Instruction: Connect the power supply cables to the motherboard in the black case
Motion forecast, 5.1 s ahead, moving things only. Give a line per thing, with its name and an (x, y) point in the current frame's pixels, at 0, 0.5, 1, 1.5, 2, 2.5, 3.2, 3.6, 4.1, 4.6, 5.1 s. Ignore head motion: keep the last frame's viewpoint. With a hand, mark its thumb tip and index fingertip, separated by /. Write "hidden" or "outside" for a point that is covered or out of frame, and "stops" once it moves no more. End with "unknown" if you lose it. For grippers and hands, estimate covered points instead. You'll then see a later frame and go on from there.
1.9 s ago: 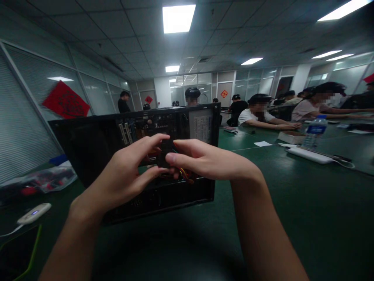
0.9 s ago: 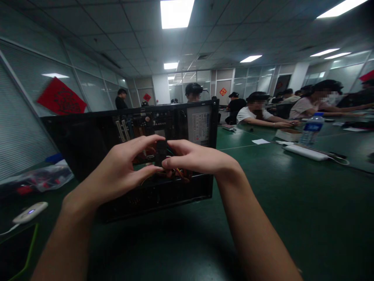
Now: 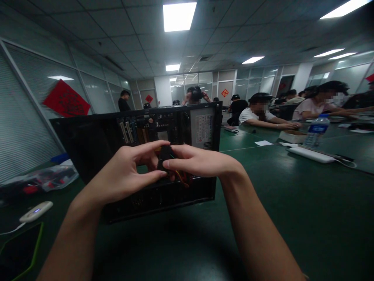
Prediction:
multicolored power cable bundle with black connector: (168, 159) (168, 158) (168, 159) (169, 157) (165, 151) (159, 152) (164, 161) (166, 164) (164, 166) stops
left hand: (166, 173)/(169, 143) (165, 173)/(168, 145) (166, 174)/(168, 147) (169, 169)/(170, 149) (164, 164)/(165, 143) (157, 162)/(157, 141) (160, 160)/(158, 153) (159, 160)/(159, 158) (156, 164)/(162, 162) (155, 164)/(160, 161) (159, 162)/(159, 163)
right hand: (157, 169)/(163, 168) (157, 175)/(162, 169) (162, 174)/(162, 170) (165, 170)/(161, 165) (158, 156)/(159, 158) (167, 148)/(152, 137) (166, 154)/(161, 152) (173, 159)/(171, 157) (173, 164)/(173, 160) stops

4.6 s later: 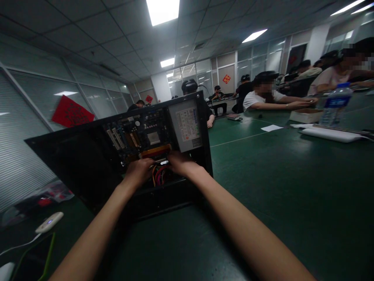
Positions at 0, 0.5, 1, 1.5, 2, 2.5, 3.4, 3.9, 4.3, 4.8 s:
left hand: (150, 168)/(156, 164) (154, 166)/(156, 166) (153, 167)/(157, 166) (155, 167)/(156, 166) (155, 165)/(156, 165) (154, 165)/(156, 166) (156, 165)/(156, 166) stops
right hand: (169, 167)/(169, 163) (169, 167)/(168, 164) (165, 162)/(165, 163) (164, 163)/(165, 163) (159, 164)/(161, 163) (161, 165)/(162, 165) (164, 163)/(162, 163) (163, 164)/(162, 163) (164, 163)/(163, 162) (165, 162)/(166, 162)

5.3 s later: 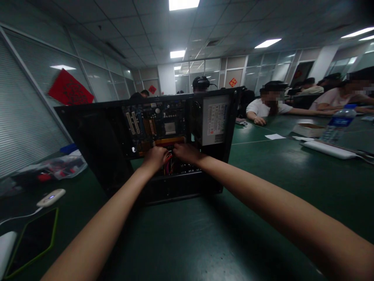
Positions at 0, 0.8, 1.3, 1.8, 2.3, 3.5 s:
left hand: (168, 153)/(167, 157) (167, 153)/(167, 157) (167, 153)/(168, 156) (167, 153)/(168, 156) (167, 153)/(167, 157) (152, 183)/(141, 184)
right hand: (176, 153)/(176, 154) (176, 152)/(176, 154) (179, 154)/(177, 155) (180, 153)/(178, 155) (180, 152)/(177, 155) (189, 178)/(196, 172)

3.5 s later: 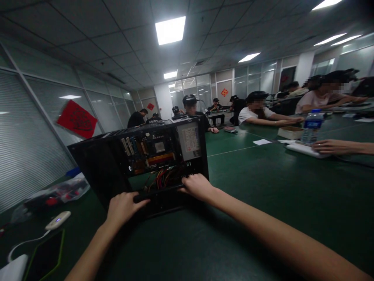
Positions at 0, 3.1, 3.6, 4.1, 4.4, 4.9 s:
black computer case: (147, 167) (248, 159) (242, 154) (237, 151) (228, 154) (197, 162)
left hand: (147, 198)/(139, 199) (267, 187)/(273, 168) unknown

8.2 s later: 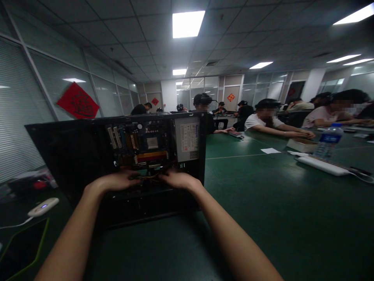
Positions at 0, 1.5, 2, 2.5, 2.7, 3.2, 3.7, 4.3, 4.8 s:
multicolored power cable bundle with black connector: (151, 176) (147, 177) (156, 181) (174, 192) (163, 188) (158, 163) (165, 158) (161, 152) (161, 160)
right hand: (158, 176)/(159, 175) (156, 186)/(160, 188) (170, 195)/(170, 183) (182, 195)/(183, 187) (168, 196)/(176, 190) (150, 177)/(155, 178) (151, 160)/(159, 170) (146, 151)/(156, 158) (141, 158)/(154, 163)

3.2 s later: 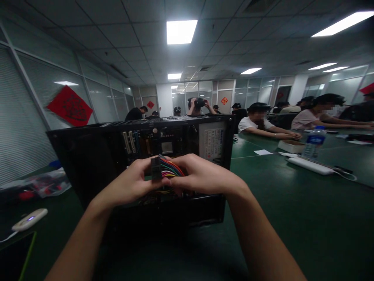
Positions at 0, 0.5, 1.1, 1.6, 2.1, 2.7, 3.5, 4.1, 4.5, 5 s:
multicolored power cable bundle with black connector: (162, 169) (168, 165) (164, 160) (162, 168) (160, 167) (163, 168) (163, 170) (162, 173) (163, 174) (161, 177)
left hand: (170, 182)/(173, 165) (167, 175)/(165, 171) (168, 177)/(164, 143) (166, 181)/(162, 153) (161, 180)/(158, 157) (160, 182)/(162, 159) (166, 183)/(164, 158) (160, 180)/(154, 168) (155, 171)/(158, 163) (158, 173)/(160, 170)
right hand: (164, 185)/(168, 186) (167, 167)/(173, 177) (162, 157)/(169, 164) (156, 165)/(166, 169) (155, 182)/(163, 170) (157, 181)/(165, 171) (161, 168)/(163, 159) (166, 165)/(149, 157) (173, 165)/(165, 164) unknown

